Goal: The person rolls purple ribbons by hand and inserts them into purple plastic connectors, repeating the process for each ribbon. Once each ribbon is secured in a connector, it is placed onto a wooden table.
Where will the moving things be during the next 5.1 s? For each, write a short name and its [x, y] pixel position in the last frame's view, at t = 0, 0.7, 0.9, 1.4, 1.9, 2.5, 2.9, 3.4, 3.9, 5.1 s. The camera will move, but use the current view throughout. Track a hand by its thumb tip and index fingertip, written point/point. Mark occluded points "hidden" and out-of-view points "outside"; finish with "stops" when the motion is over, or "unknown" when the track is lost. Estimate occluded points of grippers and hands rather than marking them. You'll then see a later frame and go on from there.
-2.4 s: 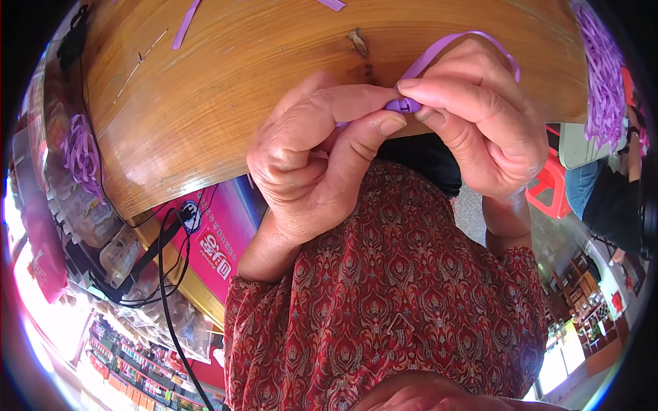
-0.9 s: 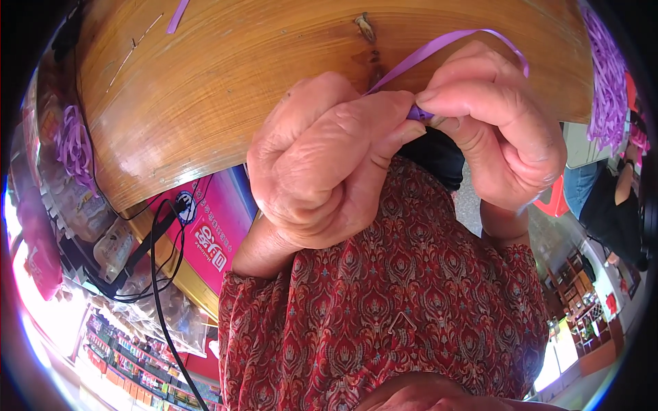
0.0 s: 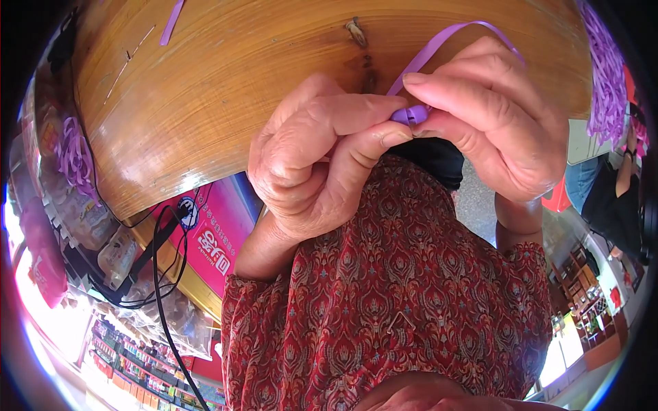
purple ribbon with plastic connector: [450, 30] [443, 80] [437, 87] [462, 80] [452, 75] [543, 43] hidden hidden hidden hidden
left hand: [405, 131]/[387, 111] [402, 191]/[405, 167] [404, 207]/[411, 188] [426, 203]/[425, 160] [368, 95]/[385, 61] [383, 21]/outside [401, 29]/[410, 10] [444, 61]/[424, 54] [457, 66]/[415, 49] outside
right hand: [428, 129]/[423, 78] [436, 187]/[429, 161] [432, 190]/[424, 169] [437, 170]/[443, 135] [477, 140]/[483, 126] unknown

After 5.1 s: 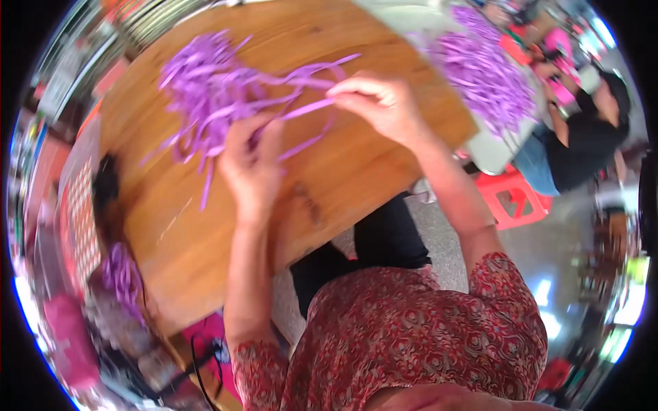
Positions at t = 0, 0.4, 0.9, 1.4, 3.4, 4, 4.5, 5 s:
purple ribbon with plastic connector: [300, 111] [335, 107] [302, 129] [264, 139] [242, 143] [241, 142] [244, 142] [237, 142]
left hand: [275, 126]/[272, 122] [261, 127]/[260, 116] [307, 145]/[313, 132] [321, 149]/[320, 148] [300, 127]/[304, 123] [318, 138]/[317, 133] [317, 139]/[314, 137] [306, 136]/[303, 134]
right hand: [341, 102]/[335, 94] [422, 100]/[419, 95] [335, 147]/[333, 142] [338, 162]/[333, 158] [321, 145]/[316, 122] [362, 113]/[358, 104] [358, 107]/[350, 98] [355, 129]/[335, 125]

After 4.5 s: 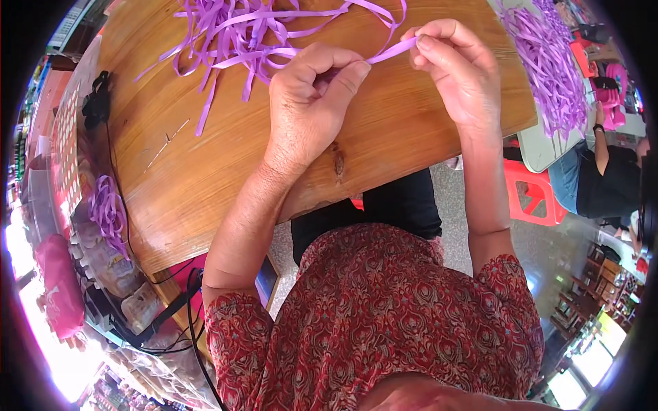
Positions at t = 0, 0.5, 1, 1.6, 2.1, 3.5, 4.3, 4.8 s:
left hand: [362, 68]/[359, 65] [348, 61]/[345, 57] [358, 63]/[357, 55] [357, 64]/[352, 58] [354, 68]/[354, 68] [347, 61]/[344, 54] [335, 53]/[347, 46] [364, 66]/[364, 52]
right hand: [426, 44]/[419, 30] [415, 69]/[392, 56] [384, 66]/[368, 42] [371, 72]/[362, 50] [378, 77]/[366, 51] [372, 53]/[364, 49] [379, 54]/[373, 37] [401, 62]/[401, 56]

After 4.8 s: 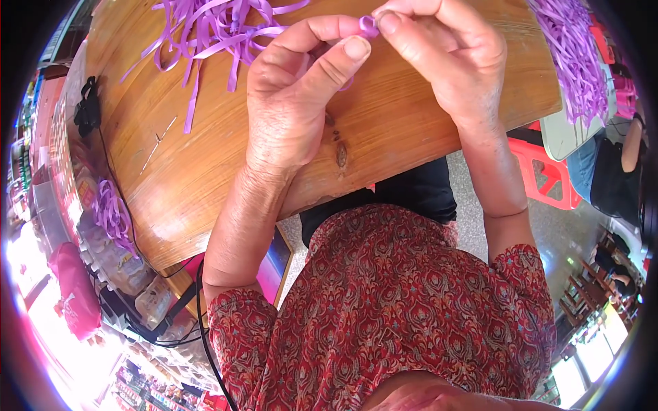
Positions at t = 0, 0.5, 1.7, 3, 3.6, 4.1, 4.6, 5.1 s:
purple ribbon with plastic connector: [234, 40] [233, 40] [270, 31] [286, 90] [257, 53] [236, 86] [211, 62] [217, 65]
left hand: [361, 43]/[360, 25] [360, 42]/[355, 31] [352, 56]/[350, 50] [79, 62]/[115, 29] [106, 90]/[117, 73] [390, 41]/[381, 27] [349, 29]/outside [362, 43]/[354, 41]
right hand: [407, 39]/[406, 31] [382, 13]/outside [404, 64]/[396, 1] [294, 112]/[283, 88] [424, 38]/[411, 29] [417, 33]/[404, 17] [403, 33]/[389, 25] [424, 39]/[413, 23]

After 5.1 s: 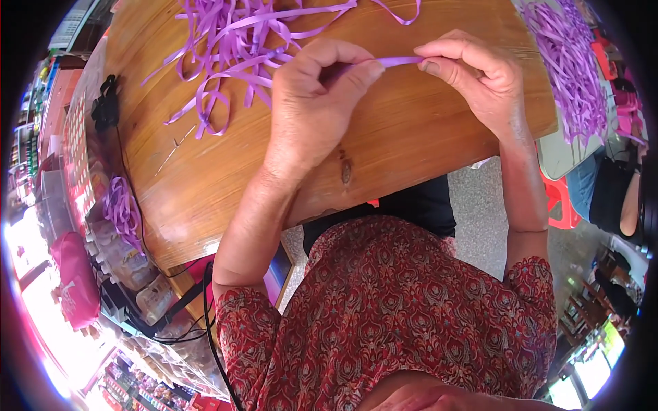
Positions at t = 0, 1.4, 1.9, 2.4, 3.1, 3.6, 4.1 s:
purple ribbon with plastic connector: [245, 76] [254, 75] [259, 78] [243, 79] [246, 75] [270, 53] [266, 51]
left hand: [375, 67]/[369, 65] [383, 62]/[380, 53] [380, 66]/[384, 67] [375, 67]/[372, 65] [385, 67]/[377, 66] [393, 48]/[384, 44] [395, 46]/[385, 45]
right hand: [430, 65]/[421, 49] [394, 68]/[381, 47] [400, 75]/[387, 55] [401, 86]/[377, 60] [408, 59]/[389, 53] [433, 23]/[420, 18] [434, 24]/[416, 12]

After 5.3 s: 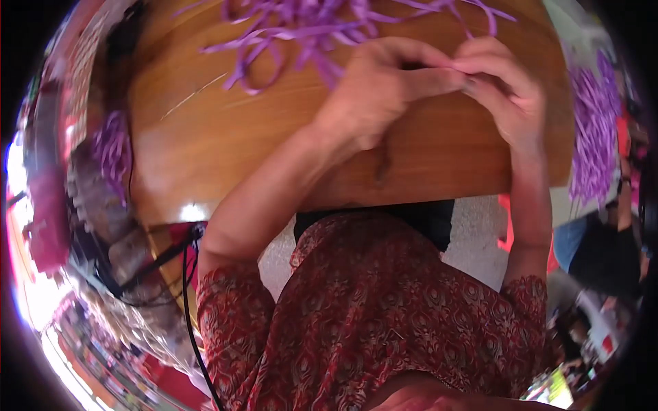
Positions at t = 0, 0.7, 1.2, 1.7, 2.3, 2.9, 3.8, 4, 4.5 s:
purple ribbon with plastic connector: [288, 36] [317, 43] [336, 40] [316, 41] [304, 34] [321, 28] [393, 20] [369, 19] [369, 22]
left hand: [459, 78]/[455, 70] [460, 87]/[461, 72] [456, 76]/[460, 79] [458, 81]/[461, 86] [452, 77]/[452, 75] [441, 62]/[442, 66] outside [250, 71]/[227, 71] [289, 63]/[290, 47]
right hand: [465, 83]/[460, 71] [477, 82]/[476, 74] [496, 111]/[503, 102] [462, 98]/[465, 72] [480, 80]/[481, 68] [473, 87]/[482, 58] [545, 46]/[547, 37] [535, 38]/[540, 25] [483, 48]/[488, 30]

